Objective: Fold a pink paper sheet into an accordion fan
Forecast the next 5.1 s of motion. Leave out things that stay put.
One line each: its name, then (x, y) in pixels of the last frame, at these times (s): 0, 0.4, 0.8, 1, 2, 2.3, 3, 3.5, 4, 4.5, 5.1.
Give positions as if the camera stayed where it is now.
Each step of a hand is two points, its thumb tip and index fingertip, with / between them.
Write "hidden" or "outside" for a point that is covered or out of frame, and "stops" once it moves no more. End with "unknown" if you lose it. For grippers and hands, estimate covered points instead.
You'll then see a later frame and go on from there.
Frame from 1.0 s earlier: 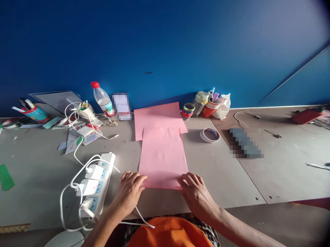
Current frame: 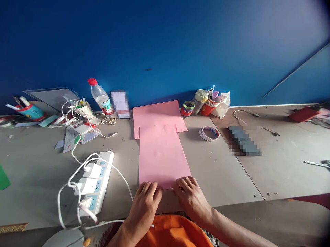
left hand: (155, 193)/(162, 190) (155, 193)/(160, 192) (155, 190)/(159, 195) (156, 189)/(159, 194) (155, 184)/(158, 188) (156, 183)/(158, 187) (160, 194)/(168, 187) (176, 216)/(175, 194) (166, 211)/(165, 194) (156, 207)/(160, 193) (142, 188)/(148, 182)
right hand: (178, 189)/(176, 192) (174, 190)/(172, 193) (173, 188)/(172, 193) (172, 187)/(172, 192) (171, 184)/(171, 185) stops

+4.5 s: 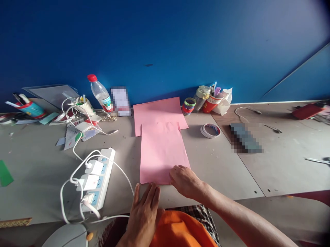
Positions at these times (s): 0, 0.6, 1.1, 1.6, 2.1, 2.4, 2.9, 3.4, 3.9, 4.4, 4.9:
left hand: (157, 203)/(162, 189) (143, 185)/(149, 179) (144, 181)/(148, 178) (143, 180)/(148, 180) (142, 180)/(145, 176) (140, 179)/(144, 173) (155, 201)/(158, 187) (163, 209)/(160, 188) (151, 206)/(144, 186) (175, 208)/(175, 186) (173, 208)/(173, 190)

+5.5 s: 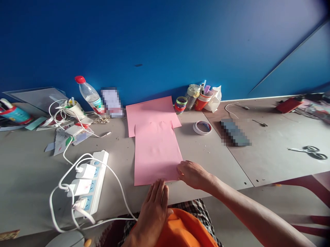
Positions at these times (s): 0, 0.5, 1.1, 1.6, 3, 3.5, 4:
pink paper sheet: (157, 152) (157, 152) (155, 152) (155, 153) (163, 195) stops
left hand: (168, 206)/(167, 188) (168, 206)/(167, 187) (158, 199)/(160, 184) (142, 183)/(148, 181) (147, 158)/(151, 162) (152, 157)/(154, 161) (149, 158)/(152, 161)
right hand: (181, 174)/(182, 176) (191, 173)/(192, 176) (181, 182)/(178, 182) (173, 181)/(174, 186) (169, 155)/(168, 158) (166, 156)/(166, 157) (171, 155)/(168, 157)

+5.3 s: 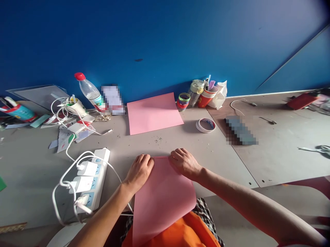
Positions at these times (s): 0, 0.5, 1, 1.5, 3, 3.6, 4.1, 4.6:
left hand: (147, 163)/(152, 162) (145, 168)/(153, 161) (145, 172)/(152, 162) (145, 172)/(152, 162) (159, 173)/(152, 156) (147, 159)/(149, 161) (148, 155)/(150, 158) (148, 159)/(151, 161)
right hand: (173, 158)/(174, 162) (176, 160)/(174, 161) (184, 160)/(179, 158) (189, 161)/(182, 158) (192, 162)/(185, 157) (179, 154)/(176, 156) (174, 154)/(172, 156) (176, 157)/(173, 155)

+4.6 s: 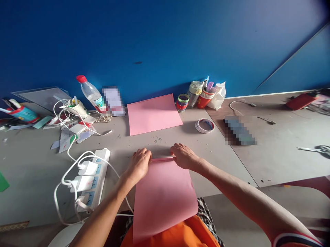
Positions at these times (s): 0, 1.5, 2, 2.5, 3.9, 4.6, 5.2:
pink paper sheet: (164, 194) (161, 158) stops
left hand: (147, 159)/(150, 161) (147, 191)/(156, 191) (151, 197)/(159, 195) (158, 199)/(163, 198) (154, 191)/(158, 197) (156, 194)/(161, 198) (158, 190)/(160, 197)
right hand: (175, 157)/(172, 155) (181, 187)/(175, 187) (177, 193)/(175, 195) (176, 200)/(172, 197) (170, 191)/(171, 193) (170, 195)/(168, 196) (168, 193)/(169, 195)

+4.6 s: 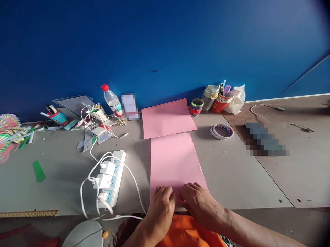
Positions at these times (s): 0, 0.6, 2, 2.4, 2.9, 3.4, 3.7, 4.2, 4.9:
left hand: (171, 199)/(175, 204) (172, 195)/(175, 202) (171, 196)/(175, 200) (172, 194)/(176, 198) (173, 193)/(177, 195) (174, 193)/(177, 195) (175, 194)/(178, 196) (174, 195)/(177, 197) (174, 198)/(178, 202)
right hand: (185, 202)/(183, 203) (183, 199)/(184, 202) (180, 196)/(182, 198) (181, 197)/(183, 198) (182, 197)/(183, 200) (184, 198)/(182, 199) (184, 197)/(183, 199) (180, 198)/(181, 197) (182, 199)/(183, 196)

